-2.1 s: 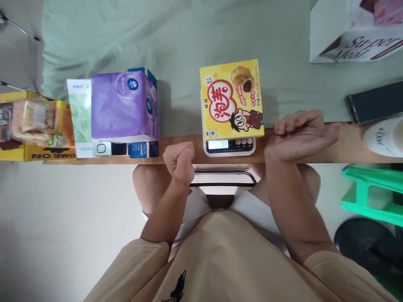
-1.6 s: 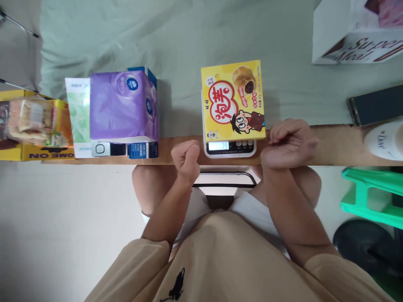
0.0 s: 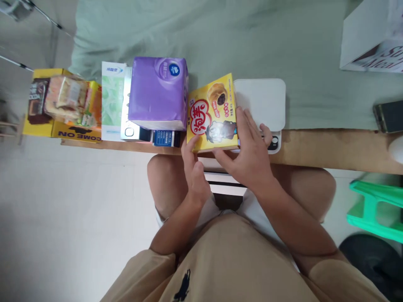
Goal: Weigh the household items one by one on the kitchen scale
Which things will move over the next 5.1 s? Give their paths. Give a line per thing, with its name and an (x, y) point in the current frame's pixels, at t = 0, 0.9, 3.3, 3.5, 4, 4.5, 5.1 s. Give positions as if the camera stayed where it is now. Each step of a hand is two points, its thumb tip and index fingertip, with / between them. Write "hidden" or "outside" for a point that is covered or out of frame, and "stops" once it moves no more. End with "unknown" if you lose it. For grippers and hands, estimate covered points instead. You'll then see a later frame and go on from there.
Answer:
yellow snack box: (212, 114) (203, 109) (208, 105) stops
cream Dove jar: (397, 149) (397, 149) (347, 97) (279, 98) (281, 92) stops
right hand: (216, 147)/(232, 109) (207, 134)/(218, 108) (373, 123)/(380, 95) (299, 128)/(304, 94) (350, 113)/(328, 103) (381, 116)/(334, 122) (377, 117)/(336, 123)

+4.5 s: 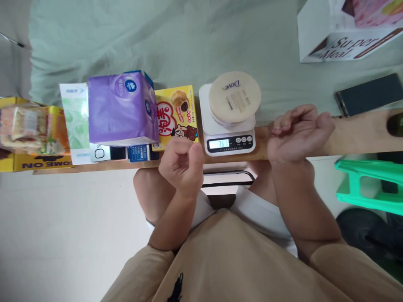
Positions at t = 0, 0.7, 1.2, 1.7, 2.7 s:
cream Dove jar: (234, 99) (234, 99) (234, 99) (235, 99) (173, 105)
left hand: (197, 142)/(195, 159) (199, 138)/(198, 132) (203, 142)/(201, 157) (225, 133)/(218, 95) unknown
right hand: (332, 108)/(294, 119) (331, 109)/(296, 119) (328, 108)/(295, 119) (264, 120)/(263, 93) (187, 136)/(180, 83)

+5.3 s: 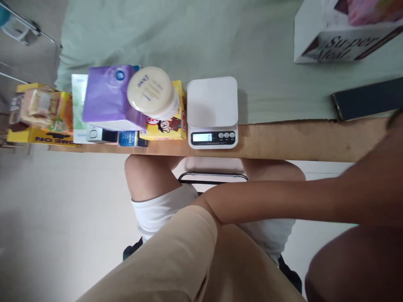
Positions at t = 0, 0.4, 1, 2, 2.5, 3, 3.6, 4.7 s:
dark green pump bottle: hidden (260, 38) (202, 47) (204, 48) (204, 48) (204, 48) (213, 52) (143, 22)

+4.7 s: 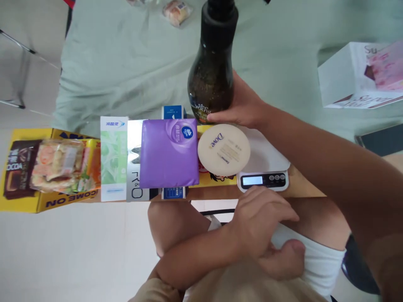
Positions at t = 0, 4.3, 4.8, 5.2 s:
dark green pump bottle: (212, 71) (204, 78) stops
clear water bottle with red label: hidden outside (330, 126) (323, 127)
left hand: (312, 259)/(300, 223) outside/(387, 150) (314, 186)/(284, 131) (302, 259)/(287, 230)

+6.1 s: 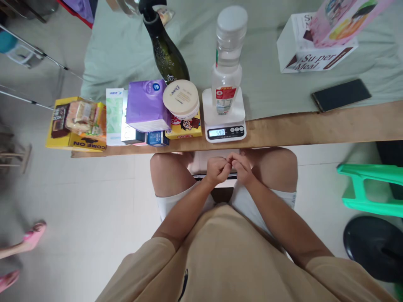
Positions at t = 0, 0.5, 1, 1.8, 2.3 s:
clear water bottle with red label: (227, 65) (227, 65) (227, 65) (229, 62) (231, 26)
left hand: (231, 164)/(224, 174) (231, 162)/(223, 173) (229, 160)/(221, 172) (224, 113)/(208, 70) (206, 99)/(213, 66)
right hand: (231, 160)/(230, 166) (229, 158)/(230, 165) (226, 158)/(228, 164) (213, 97)/(235, 57) (200, 67)/(218, 34)

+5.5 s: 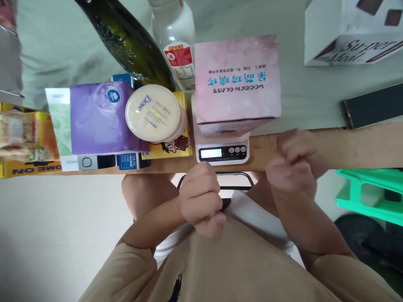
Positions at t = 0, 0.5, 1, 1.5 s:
left hand: (229, 214)/(210, 204) (225, 198)/(206, 205) (219, 187)/(200, 195) (220, 187)/(200, 196)
right hand: (287, 162)/(274, 159) (227, 188)/(244, 197) unknown

